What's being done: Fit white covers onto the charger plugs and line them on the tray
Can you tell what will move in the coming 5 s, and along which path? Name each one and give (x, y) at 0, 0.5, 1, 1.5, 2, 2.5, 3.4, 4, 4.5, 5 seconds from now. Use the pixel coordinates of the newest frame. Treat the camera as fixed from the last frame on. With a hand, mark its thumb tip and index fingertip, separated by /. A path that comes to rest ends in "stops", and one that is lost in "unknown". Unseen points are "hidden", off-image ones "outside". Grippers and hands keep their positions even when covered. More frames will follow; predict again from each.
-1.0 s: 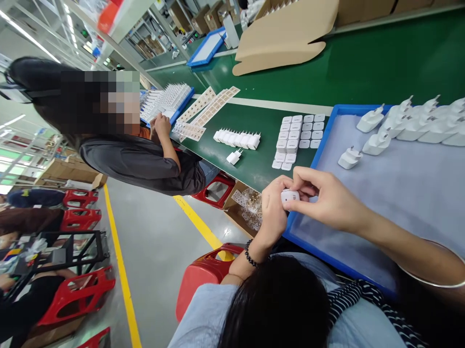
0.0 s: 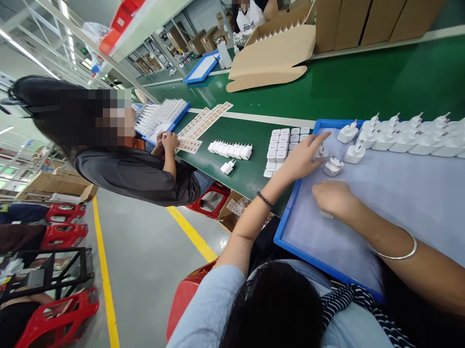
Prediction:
white charger plug: (227, 167) (229, 168) (241, 174) (260, 198) (268, 212) (267, 214) (273, 211) (278, 212) stops
white charger cover: (316, 189) (296, 172) (300, 156) (284, 186) (283, 208) (283, 210) (289, 210) (291, 213) (290, 208) (289, 209)
left hand: (321, 157)/(327, 133) (240, 171)/(225, 159) (239, 179)/(247, 168) (274, 204)/(277, 186) (289, 226)/(288, 198) (291, 231)/(287, 199) (301, 231)/(296, 201) (304, 236)/(296, 202) (300, 229)/(293, 197) (300, 229)/(293, 200)
right hand: (303, 193)/(322, 197) (298, 173)/(292, 176) (298, 160)/(301, 152) (287, 186)/(286, 186) (284, 206)/(285, 210) (286, 208)/(284, 214) (288, 204)/(297, 200) (290, 207)/(299, 205) (289, 204)/(297, 205) (291, 206)/(301, 211)

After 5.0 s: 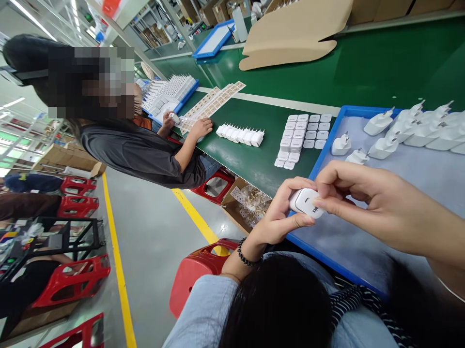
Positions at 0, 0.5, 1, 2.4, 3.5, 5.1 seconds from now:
white charger plug: (302, 201) (304, 205) (304, 206) (308, 210) (294, 209) (293, 209)
white charger cover: (310, 202) (312, 207) (312, 211) (320, 215) (295, 209) (296, 209)
left hand: (319, 226)/(312, 192) (322, 231)/(315, 197) (310, 223)/(313, 198) (320, 231)/(308, 201) (319, 235)/(301, 199) (322, 228)/(298, 203)
right hand: (313, 199)/(323, 205) (314, 202)/(335, 212) (312, 205)/(332, 215) (315, 209)/(338, 201) (309, 197)/(309, 201) (302, 204)/(300, 199)

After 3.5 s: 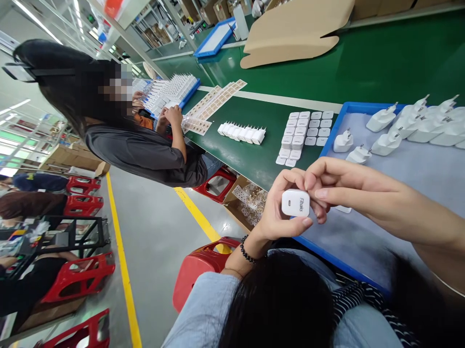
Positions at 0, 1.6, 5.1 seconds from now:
white charger plug: (295, 203) (295, 204) (350, 122)
left hand: (319, 228)/(302, 193) (323, 222)/(299, 198) (275, 165)/(278, 170)
right hand: (309, 191)/(310, 195) (303, 198)/(300, 194) unknown

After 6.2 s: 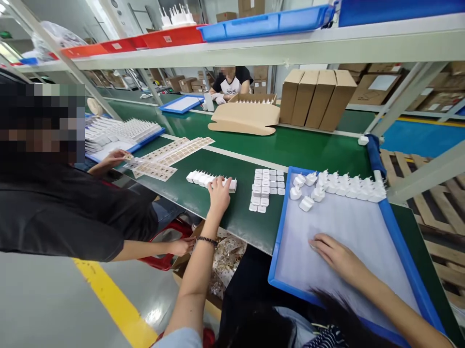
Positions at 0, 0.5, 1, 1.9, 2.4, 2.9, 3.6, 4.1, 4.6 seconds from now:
white charger plug: (232, 186) (237, 194) (280, 176) (355, 152) (354, 154) (349, 156) (355, 156) stops
white charger cover: (312, 241) (315, 237) (337, 177) (375, 154) (373, 151) (369, 153) (373, 154) (372, 155) (369, 159)
left hand: (225, 190)/(232, 181) (229, 196)/(241, 190) (284, 183)/(281, 175) (379, 169)/(372, 152) (372, 171)/(368, 154) (370, 174)/(362, 160) (375, 175)/(365, 159) (373, 176)/(368, 159) (376, 178)/(372, 159)
right hand: (316, 247)/(308, 246) (313, 233)/(313, 240) (336, 184)/(336, 182) (381, 148)/(376, 153) (378, 148)/(372, 154) (376, 150)/(367, 158) (379, 151)/(371, 158) (376, 152)/(372, 162) (375, 150)/(370, 164)

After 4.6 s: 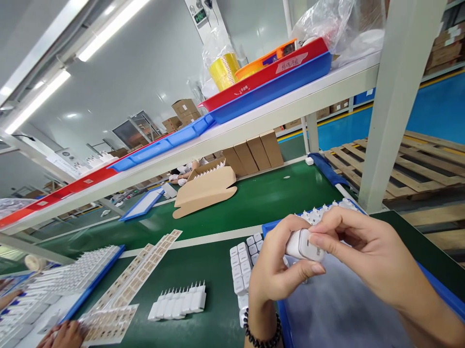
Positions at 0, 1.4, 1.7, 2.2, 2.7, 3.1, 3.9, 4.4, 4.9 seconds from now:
white charger plug: (300, 244) (281, 242) (278, 245) (285, 246) (286, 252) (286, 252) (269, 225) (281, 225) (282, 224)
white charger cover: (311, 246) (288, 244) (285, 247) (295, 248) (298, 254) (298, 250) hidden hidden hidden
left hand: (333, 277)/(315, 236) (310, 254)/(287, 231) (295, 243)/(285, 237) (308, 254)/(294, 234) (295, 264)/(297, 240) (294, 249)/(296, 242) (273, 228)/(267, 221) (283, 230)/(284, 220) (287, 227)/(284, 227)
right hand: (309, 231)/(318, 244) (296, 251)/(291, 236) (294, 257)/(292, 248) (296, 255)/(295, 240) (299, 260)/(298, 243) (303, 260)/(299, 241) (289, 230)/(286, 227) (296, 223)/(287, 220) (292, 221)/(286, 217)

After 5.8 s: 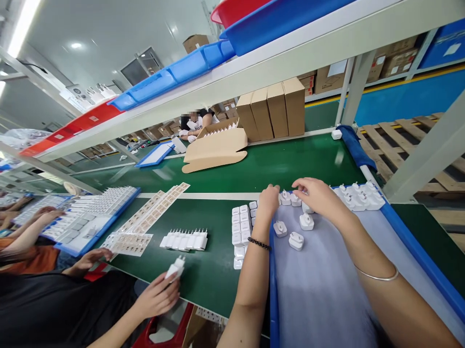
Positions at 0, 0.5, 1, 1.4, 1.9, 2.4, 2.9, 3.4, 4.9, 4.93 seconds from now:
white charger plug: (280, 228) (281, 230) (283, 225) (288, 206) (285, 210) stops
white charger plug: (296, 241) (296, 241) (296, 241) (296, 241) (269, 212) (277, 207) (278, 210) (279, 214) stops
white charger plug: (307, 221) (303, 219) (295, 210) stops
left hand: (273, 197)/(279, 193) (283, 232)/(282, 217) (285, 224)/(286, 215) (284, 208)/(290, 202) (269, 221)/(269, 206) (279, 217)/(273, 201) (279, 221)/(275, 201) (209, 260)/(199, 252) (254, 265)/(250, 254) (254, 265)/(250, 254)
right hand: (298, 192)/(293, 191) (305, 218)/(297, 217) (302, 214)/(297, 209) (309, 236)/(306, 228) (280, 217)/(277, 214) (280, 213)/(279, 214) (279, 231)/(275, 229) (290, 223)/(288, 222) (276, 242)/(272, 236) (276, 241)/(272, 236)

